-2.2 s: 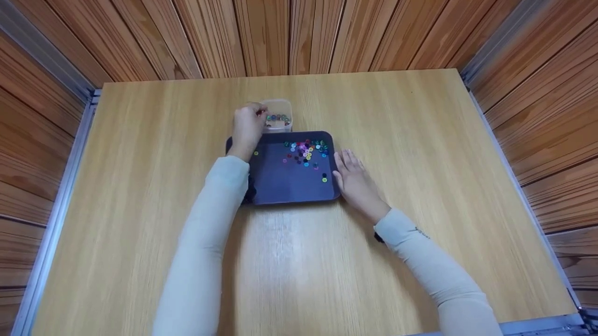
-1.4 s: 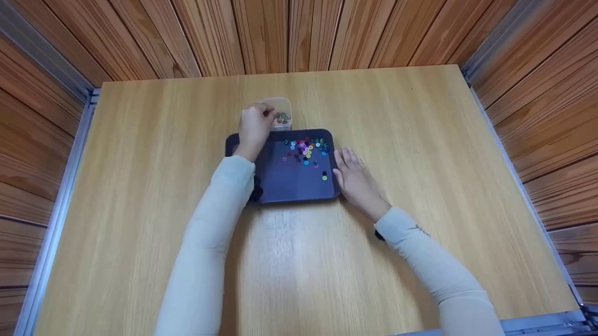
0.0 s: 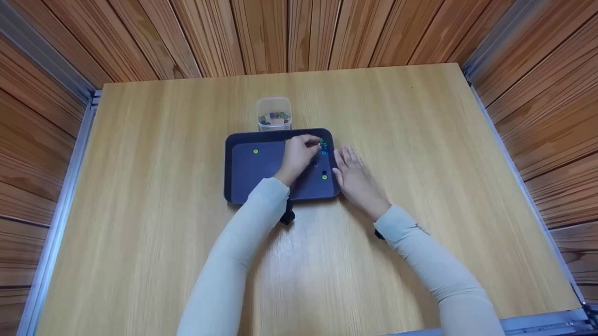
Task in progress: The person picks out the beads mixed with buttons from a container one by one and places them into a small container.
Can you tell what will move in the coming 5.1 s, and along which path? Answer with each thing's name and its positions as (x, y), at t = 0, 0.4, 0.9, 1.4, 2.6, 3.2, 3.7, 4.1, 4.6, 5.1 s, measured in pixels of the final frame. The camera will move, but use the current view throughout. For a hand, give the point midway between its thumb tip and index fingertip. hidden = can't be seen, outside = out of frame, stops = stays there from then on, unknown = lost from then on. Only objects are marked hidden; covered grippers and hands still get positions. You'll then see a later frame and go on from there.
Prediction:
left hand: (325, 144) (328, 148) (331, 149) (328, 146) (279, 111) (278, 114) (285, 114) (299, 122) (317, 136) (324, 141)

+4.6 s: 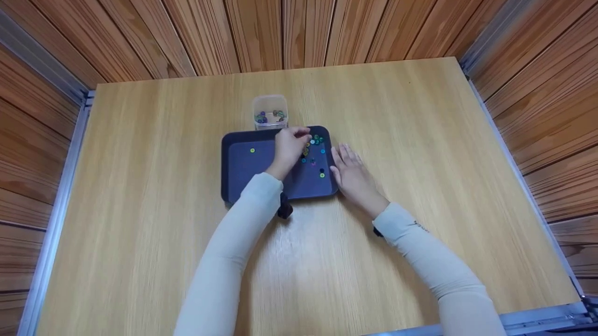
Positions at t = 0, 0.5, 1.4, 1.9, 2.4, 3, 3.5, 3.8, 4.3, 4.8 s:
green bead: (317, 142) hidden hidden (318, 140) (289, 117) hidden hidden hidden hidden hidden
left hand: (314, 133) (321, 139) (329, 148) (320, 140) (292, 118) (275, 112) (273, 111) (273, 111) (284, 120) (297, 131)

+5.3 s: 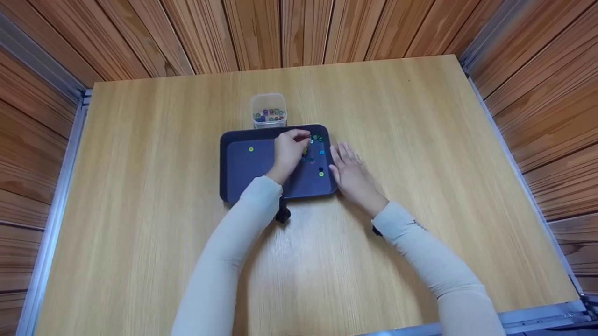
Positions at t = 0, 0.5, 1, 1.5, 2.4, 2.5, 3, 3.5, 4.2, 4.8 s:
dark green bead: (320, 139) (320, 139) (320, 139) hidden hidden hidden (305, 123) hidden hidden hidden
left hand: (315, 138) (322, 141) (324, 140) (325, 140) (328, 143) (327, 142) (308, 123) (280, 104) (273, 108) (286, 125)

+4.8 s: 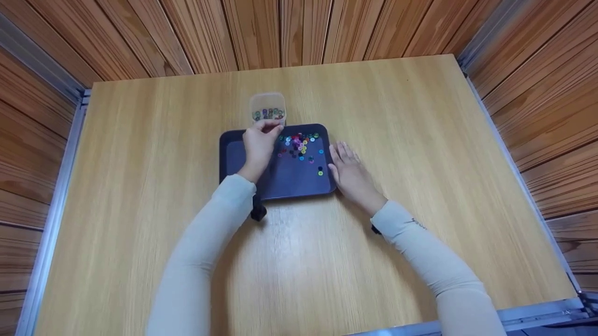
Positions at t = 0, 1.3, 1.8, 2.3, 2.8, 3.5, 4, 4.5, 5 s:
dark green bead: (280, 138) hidden hidden hidden (281, 114) hidden hidden hidden hidden
left hand: (285, 124) (286, 137) (286, 137) (291, 136) (285, 114) (272, 108) (283, 111) (305, 123) (308, 134)

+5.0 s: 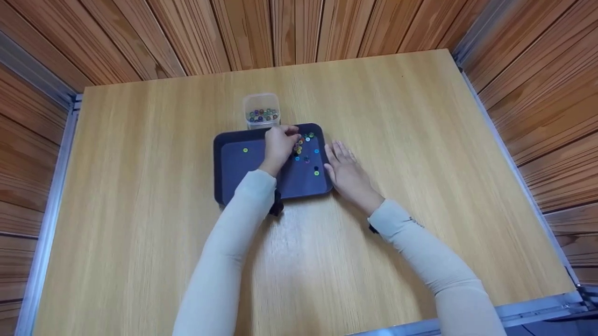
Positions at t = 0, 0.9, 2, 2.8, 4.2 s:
dark bead: (306, 135) hidden (297, 111) (254, 103) hidden
left hand: (303, 134) (313, 136) (299, 112) (260, 104) (297, 114)

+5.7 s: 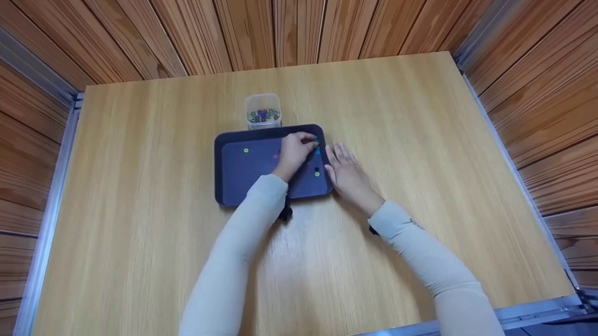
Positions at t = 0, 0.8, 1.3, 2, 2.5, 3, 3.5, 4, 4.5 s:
olive green bead: hidden hidden (309, 130) (276, 108) hidden hidden hidden hidden hidden
left hand: (320, 141) (324, 146) (311, 130) (279, 109) (266, 109) (274, 105) (298, 113) (305, 125) (311, 136)

